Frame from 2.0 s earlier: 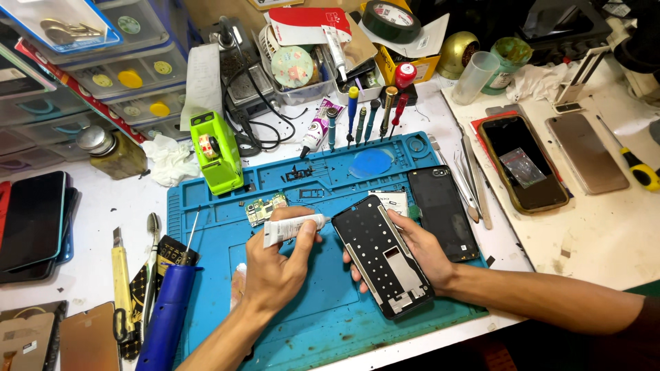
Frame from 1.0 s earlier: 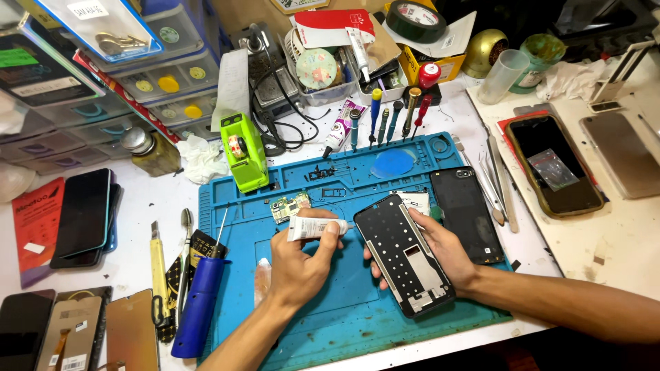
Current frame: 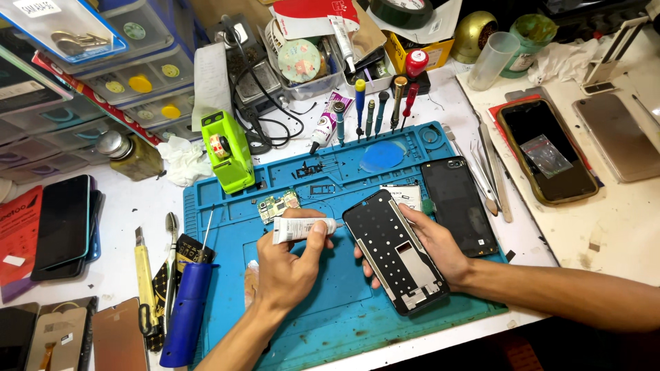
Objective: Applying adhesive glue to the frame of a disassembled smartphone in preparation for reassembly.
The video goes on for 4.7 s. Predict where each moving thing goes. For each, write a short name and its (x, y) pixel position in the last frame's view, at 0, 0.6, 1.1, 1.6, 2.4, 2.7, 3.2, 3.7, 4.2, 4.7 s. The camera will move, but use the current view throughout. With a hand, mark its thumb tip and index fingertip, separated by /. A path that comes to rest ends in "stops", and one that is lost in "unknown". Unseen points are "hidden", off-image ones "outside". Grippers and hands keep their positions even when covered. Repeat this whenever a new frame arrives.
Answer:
white glue tube: (302, 229) (301, 230) (299, 229) (303, 230) (303, 231) (306, 231) (301, 230) (295, 217) (304, 216) (285, 225)
left hand: (320, 224)/(326, 224) (320, 224)/(327, 226) (317, 223)/(324, 224) (320, 225)/(328, 227) (322, 226)/(329, 228) (324, 228)/(331, 230) (320, 225)/(327, 227) (311, 213)/(322, 217) (323, 214)/(334, 214) (300, 218)/(313, 223)
right hand: (397, 203)/(353, 244) (398, 203)/(353, 245) (398, 203)/(352, 244) (398, 203)/(353, 245) (398, 204)/(353, 242) (399, 204)/(353, 244) (398, 203)/(353, 244) (399, 207)/(352, 233) stops

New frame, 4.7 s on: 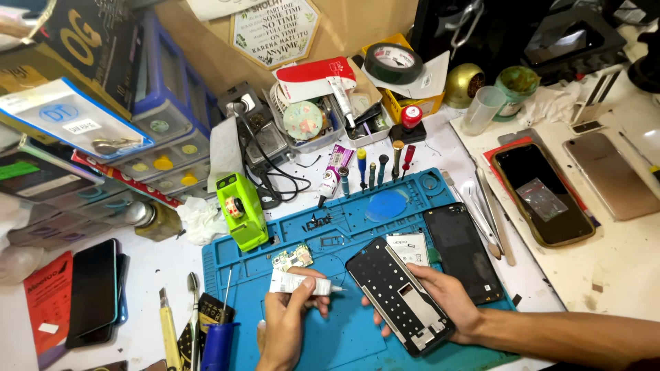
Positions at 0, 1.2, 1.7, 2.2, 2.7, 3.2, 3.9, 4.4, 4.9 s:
white glue tube: (299, 284) (311, 296) (304, 284) (312, 290) (310, 290) (309, 289) (307, 287) stops
left hand: (313, 276)/(325, 279) (327, 290)/(334, 289) (321, 280)/(332, 282) (328, 284)/(335, 283) (325, 282)/(333, 282) (325, 282)/(333, 280) (323, 280)/(331, 279) stops

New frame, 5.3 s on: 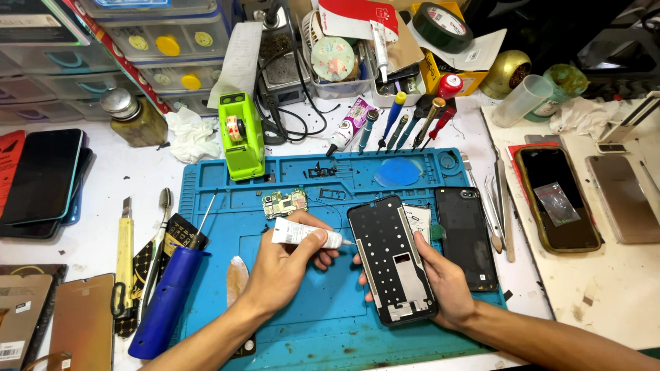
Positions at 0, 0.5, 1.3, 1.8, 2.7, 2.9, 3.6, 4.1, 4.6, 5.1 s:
white glue tube: (304, 235) (306, 236) (306, 238) (305, 239) (307, 240) (308, 241) (307, 241) (309, 241) (309, 243) (312, 247)
left hand: (324, 231)/(331, 235) (324, 231)/(332, 236) (325, 235)/(332, 238) (325, 236)/(332, 240) (325, 237)/(333, 242) (326, 237)/(333, 242) (326, 239)/(334, 243) (328, 239)/(335, 245) (330, 241)/(336, 247) (330, 244)/(338, 251)

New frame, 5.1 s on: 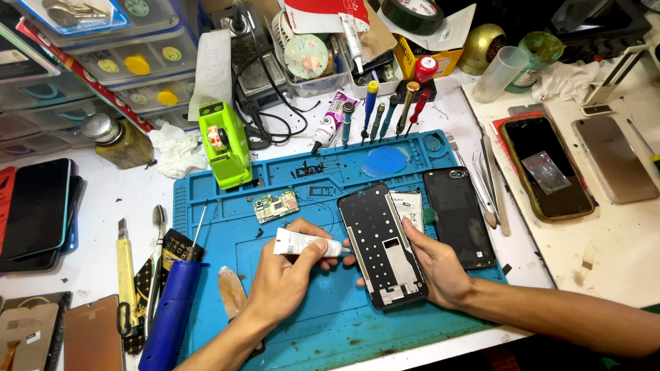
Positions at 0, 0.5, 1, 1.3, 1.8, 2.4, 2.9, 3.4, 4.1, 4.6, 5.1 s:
white glue tube: (304, 245) (305, 245) (306, 250) (308, 248) (307, 249) (309, 252) (312, 255) stops
left hand: (322, 240)/(331, 246) (321, 240)/(330, 245) (324, 243)/(332, 251) (324, 244)/(333, 251) (325, 244)/(334, 252) (327, 247)/(335, 256) (330, 250)/(337, 259) (333, 252)/(338, 262) (334, 256)/(340, 264) (336, 257)/(342, 265) (333, 253)/(338, 262)

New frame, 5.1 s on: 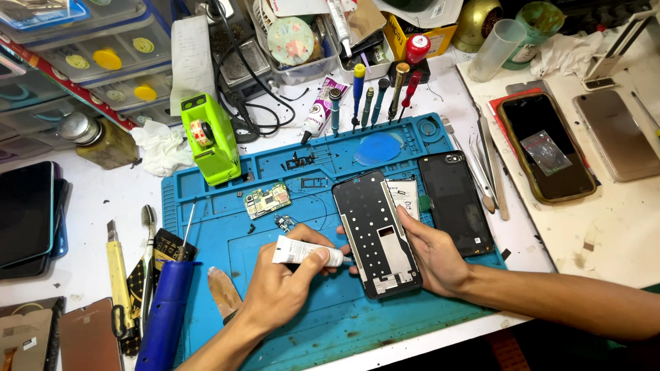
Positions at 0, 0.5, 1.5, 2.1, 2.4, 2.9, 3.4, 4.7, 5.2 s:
white glue tube: (306, 254) (284, 236) (273, 230) (301, 252) (306, 254) (307, 255) (304, 254) stops
black and silver smartphone frame: (376, 235) (377, 235) (376, 221) (370, 211) stops
left hand: (323, 247)/(330, 256) (302, 229)/(312, 232) (294, 226)/(303, 224) (322, 251)/(329, 255) (327, 253)/(331, 258) (328, 254)/(334, 259) (324, 254)/(331, 258) stops
right hand: (396, 207)/(346, 224) (394, 212)/(346, 226) (376, 241)/(361, 191) (370, 258)/(362, 194) (370, 258)/(362, 194) stops

